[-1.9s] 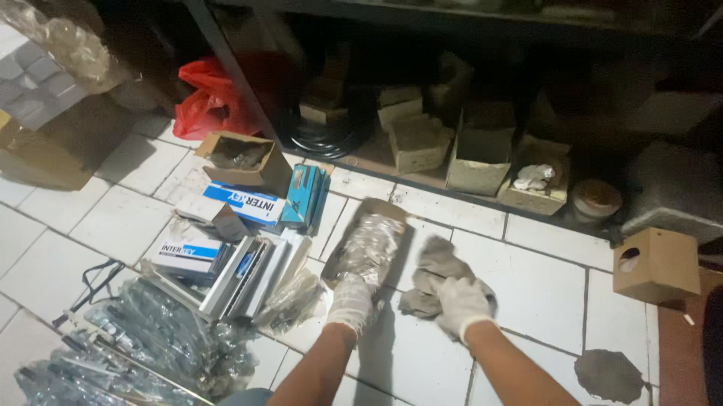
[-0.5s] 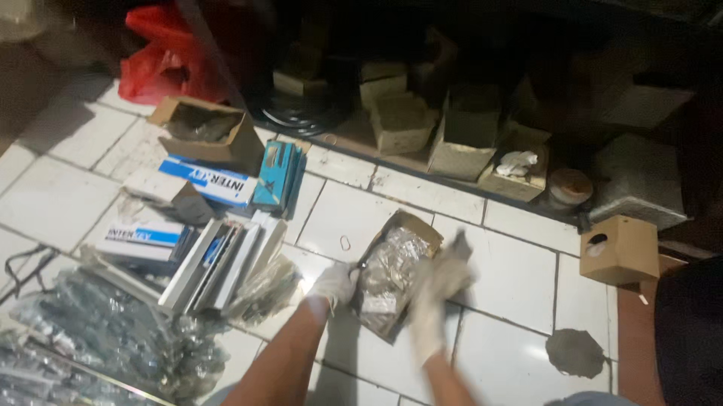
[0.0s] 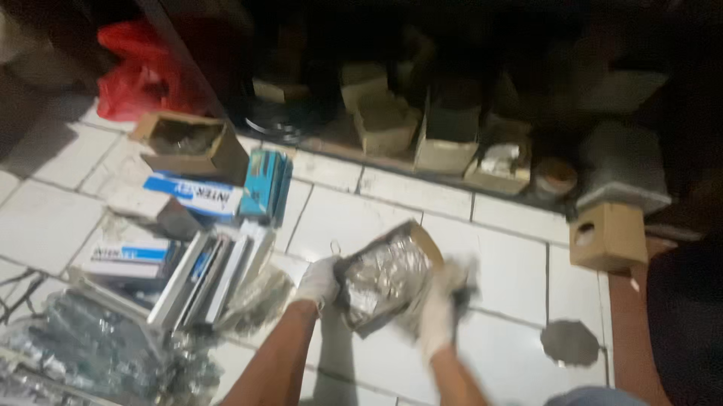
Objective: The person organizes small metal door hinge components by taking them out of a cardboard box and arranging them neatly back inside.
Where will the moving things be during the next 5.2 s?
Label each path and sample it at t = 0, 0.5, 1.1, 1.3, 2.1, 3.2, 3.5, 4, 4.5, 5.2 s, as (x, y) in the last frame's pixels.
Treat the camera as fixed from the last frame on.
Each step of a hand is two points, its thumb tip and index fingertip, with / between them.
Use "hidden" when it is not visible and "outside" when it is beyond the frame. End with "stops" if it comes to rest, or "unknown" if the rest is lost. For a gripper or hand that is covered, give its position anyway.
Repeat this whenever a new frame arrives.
shallow open cardboard box: (385, 277) (384, 267) (388, 292) (404, 296) (387, 282) (406, 282) (404, 280) (400, 283) (388, 281) (400, 274)
grey cleaning rag: (447, 291) (450, 260) (429, 346) (438, 307) (453, 294) (462, 272) (451, 287) (454, 238) (448, 243) (505, 248)
left hand: (332, 283)/(344, 269) (338, 312)/(339, 293) (382, 291)/(371, 267) (375, 300)/(375, 263) (349, 271)/(336, 266) (372, 301)/(371, 260) (381, 298)/(377, 286) (375, 284)/(375, 281) (346, 281)/(334, 281) (368, 258)/(359, 263)
right hand: (442, 284)/(432, 287) (460, 235)/(471, 227) (424, 278)/(427, 275) (440, 291)/(443, 276) (440, 276)/(458, 285) (424, 283)/(433, 291) (434, 272)/(442, 286) (456, 240)/(463, 256) (445, 245)/(455, 244) (514, 242)/(527, 235)

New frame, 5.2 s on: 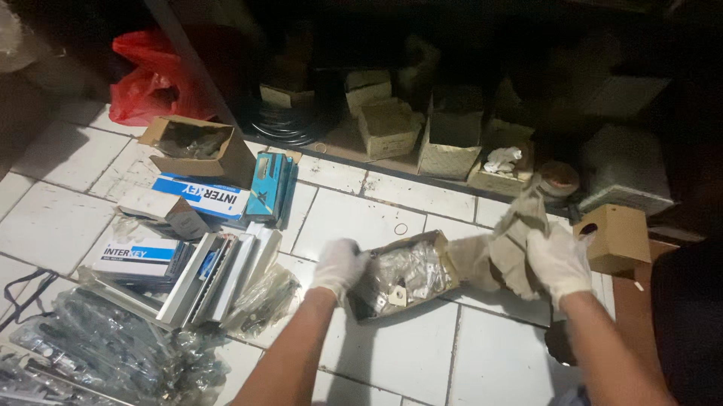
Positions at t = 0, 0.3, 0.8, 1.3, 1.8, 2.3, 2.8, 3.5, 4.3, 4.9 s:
shallow open cardboard box: (402, 276) (403, 272) (404, 267) (399, 275) (394, 273) (401, 273) (412, 263) stops
grey cleaning rag: (506, 250) (493, 297) (496, 288) stops
small clear plastic bag: hidden hidden hidden hidden (387, 286) (373, 281) (368, 307) (361, 277) (379, 275) (375, 275)
small white square plate: (396, 297) (396, 297) (396, 297) (396, 297) (396, 297) (396, 297) (396, 297) (421, 260) (412, 272) (409, 302)
left hand: (371, 260)/(362, 265) (397, 302)/(388, 278) (386, 318)/(387, 296) (376, 271)/(379, 262) (383, 306)/(377, 300) (377, 260)/(366, 256) (364, 269)/(371, 265) (364, 270)/(354, 264) (389, 249)/(389, 260) (375, 255)/(377, 256)
right hand: (515, 245)/(529, 238) (467, 281)/(493, 286) (399, 292)/(386, 262) (408, 280)/(400, 256) (435, 283)/(424, 282) (413, 295)/(411, 267) (407, 291)/(398, 276) (405, 279)/(408, 262) (411, 273)/(402, 267) (414, 307)/(408, 305)

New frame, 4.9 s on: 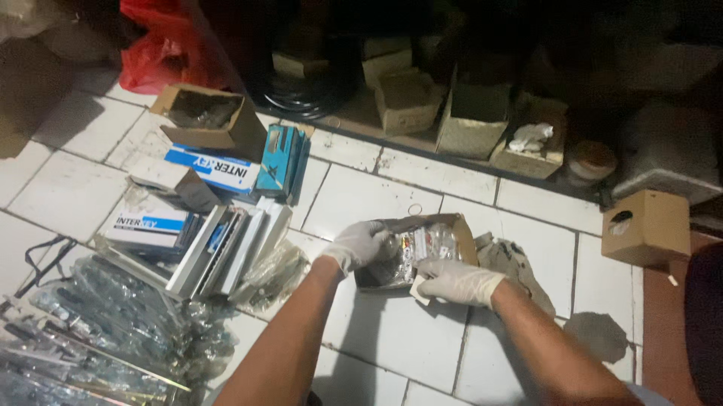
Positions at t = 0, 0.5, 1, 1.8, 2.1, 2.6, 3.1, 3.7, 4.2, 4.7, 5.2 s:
small clear plastic bag: (386, 259) (390, 247) (398, 317) (422, 379) stops
small white square plate: (420, 290) (421, 290) (428, 283) (424, 325) stops
bunch of bagged metal hinges: hidden hidden hidden hidden hidden (434, 230) (449, 218) (430, 251) (428, 252) (416, 253) (409, 254)
red and orange scrap: hidden hidden hidden hidden hidden hidden (437, 207) (428, 238) (425, 237) (422, 237) (494, 183)
left hand: (387, 239)/(390, 240) (399, 225)/(395, 235) (412, 318)/(407, 315) (383, 257)/(385, 256) (379, 258)/(389, 253) (383, 251)/(383, 254) (379, 235)/(375, 220) (399, 250)/(402, 246) (430, 259)/(422, 244) (419, 250)/(415, 241) (418, 245)/(409, 239)
right hand: (426, 294)/(419, 291) (421, 299)/(421, 296) (423, 295)/(427, 290) (420, 255)/(419, 246) (410, 258)/(410, 251) (431, 238)/(438, 236) (468, 220)/(467, 212) (444, 255)/(438, 232) (428, 241)/(430, 233) (438, 241)/(437, 219) (472, 214)/(473, 208)

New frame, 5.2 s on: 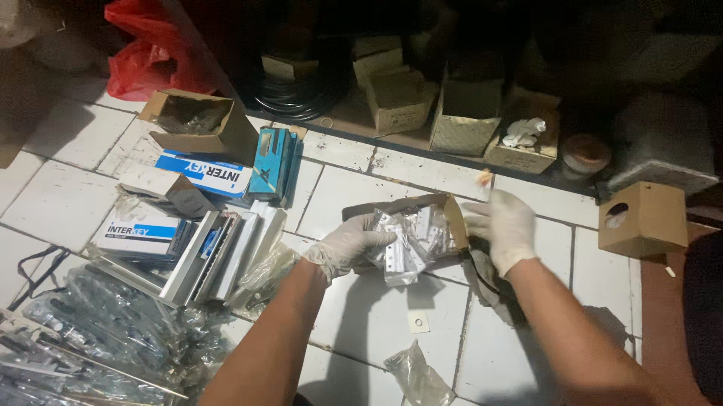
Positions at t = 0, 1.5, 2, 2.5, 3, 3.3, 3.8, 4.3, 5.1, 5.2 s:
bunch of bagged metal hinges: (399, 253) (403, 336) stops
bagged metal hinge: hidden hidden (421, 220) (440, 284) (389, 324) (389, 324) (389, 324) (389, 324) hidden hidden
bagged metal hinge: hidden hidden hidden hidden hidden (417, 229) (429, 285) (382, 361) stops
red and orange scrap: (483, 178) (507, 199) stops
left hand: (407, 242)/(399, 237) (397, 303)/(395, 302) (374, 251)/(366, 252) (371, 237)/(366, 234) (367, 237)/(362, 236) (356, 256)/(347, 255) (352, 245)/(342, 255) (351, 219)/(339, 229) stops
right hand: (461, 210)/(463, 204) (414, 292)/(423, 297) (416, 236)/(427, 233) (434, 288)/(432, 270) (414, 244)/(427, 239) (420, 236)/(430, 234) (408, 284)/(423, 265) (398, 263)/(407, 258) (381, 223)/(397, 217) (390, 218)/(393, 214)

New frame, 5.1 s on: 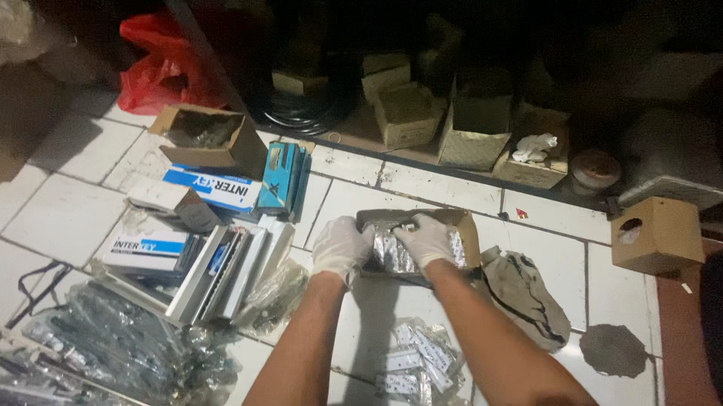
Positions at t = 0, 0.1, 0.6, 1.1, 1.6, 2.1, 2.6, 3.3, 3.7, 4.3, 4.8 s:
blue and white scrap: hidden hidden hidden hidden hidden (551, 210) (570, 223) stops
left hand: (374, 232)/(360, 243) (370, 231)/(356, 246) (373, 228)/(359, 238) (367, 232)/(353, 244) (375, 235)/(358, 245) (376, 242)/(359, 249) (379, 241)/(360, 251) (381, 241)/(368, 253) (357, 250)/(346, 258) (366, 255)/(354, 263) (356, 244)/(355, 242)
right hand: (393, 237)/(408, 231) (400, 232)/(404, 228) (398, 224)/(393, 222) (480, 232)/(483, 226) (425, 228)/(432, 230) (520, 252)/(521, 228) (420, 237)/(418, 238) (415, 244)/(428, 238) (377, 254)/(420, 241) (420, 232)/(428, 238) (469, 249)/(474, 253)

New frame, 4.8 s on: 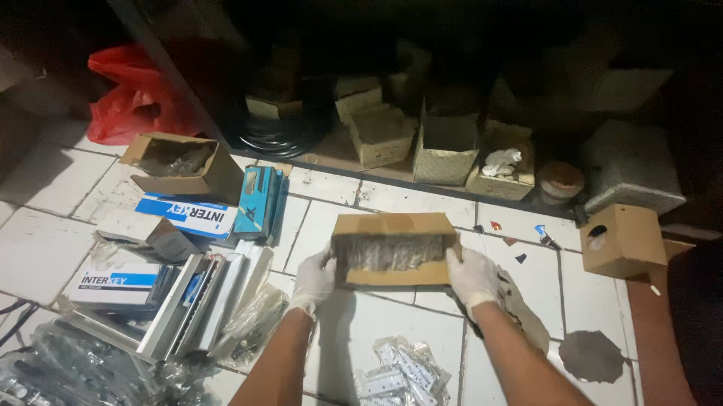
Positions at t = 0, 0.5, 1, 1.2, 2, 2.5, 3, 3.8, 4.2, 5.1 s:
shallow open cardboard box: (394, 250) (391, 258) (395, 284) (394, 271) (380, 225) (381, 224) (381, 224) (384, 234) (387, 235) (396, 240)
grey cleaning rag: (520, 314) (520, 314) (520, 314) (520, 314) (520, 314) (509, 314) (589, 296) (567, 315) stops
left hand: (336, 260)/(335, 258) (346, 292)/(333, 242) (345, 315)/(342, 250) (338, 295)/(334, 236) (332, 240)/(320, 231) (338, 270)/(324, 279) (342, 264)/(330, 272) (360, 275)/(354, 274) (352, 265)/(347, 261) (369, 283)/(367, 278)
right hand: (447, 259)/(453, 263) (442, 288)/(443, 249) (442, 305)/(464, 262) (436, 288)/(457, 248) (433, 222)/(432, 238) (509, 295)/(506, 283) (582, 254)/(580, 251) (458, 251)/(454, 235) (464, 255)/(461, 254) (432, 241)/(431, 236)

